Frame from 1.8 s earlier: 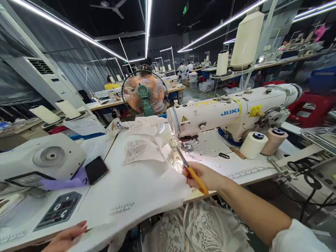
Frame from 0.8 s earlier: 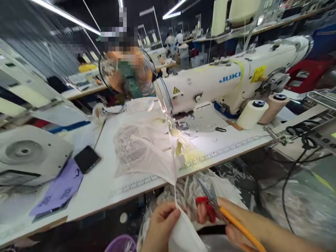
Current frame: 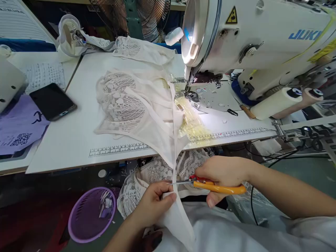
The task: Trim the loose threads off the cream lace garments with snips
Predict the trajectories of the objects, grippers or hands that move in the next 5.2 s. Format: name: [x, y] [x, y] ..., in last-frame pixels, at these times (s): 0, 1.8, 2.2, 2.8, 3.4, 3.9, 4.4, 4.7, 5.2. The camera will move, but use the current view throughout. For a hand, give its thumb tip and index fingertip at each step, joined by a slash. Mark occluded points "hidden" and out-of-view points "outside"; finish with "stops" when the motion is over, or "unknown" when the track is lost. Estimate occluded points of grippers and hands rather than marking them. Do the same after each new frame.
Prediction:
orange and red handled scissors: [210, 185] [250, 171] [255, 168] [252, 171] [251, 168] [249, 165] [248, 172] [244, 176] [238, 173]
cream lace bra piece: [176, 220] [221, 173] [224, 174] [215, 174] [212, 176] [220, 178] [221, 183] [221, 186] [217, 181]
right hand: [205, 209]/[209, 187] [235, 168]/[234, 168] [238, 168]/[239, 169] [233, 164]/[233, 162] [231, 164]/[231, 164] [230, 165]/[236, 163] [235, 169]/[240, 168] [232, 175]/[237, 173] [226, 174]/[225, 167]

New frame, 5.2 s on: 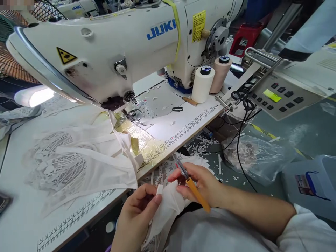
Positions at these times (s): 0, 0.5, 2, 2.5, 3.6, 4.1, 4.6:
orange and red handled scissors: [191, 183] [188, 188] [213, 193] [203, 181] hidden [281, 185] [254, 166]
cream lace bra piece: [164, 213] [162, 223] [173, 222] [171, 213] hidden outside outside
left hand: [166, 193]/[161, 198] [163, 199]/[159, 207] [169, 206]/[165, 214] [165, 197]/[164, 205] unknown
right hand: [178, 193]/[176, 184] [174, 200]/[180, 194] [206, 216]/[217, 190] [191, 200]/[188, 182] unknown

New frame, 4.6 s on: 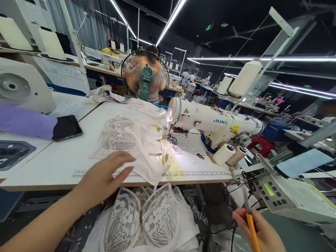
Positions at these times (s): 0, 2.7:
orange and red handled scissors: [250, 221] [183, 215]
cream lace bra piece: [131, 148] outside
left hand: [130, 166]/[135, 163] [144, 213]/[146, 225]
right hand: [227, 211]/[230, 215] [176, 233]/[185, 224]

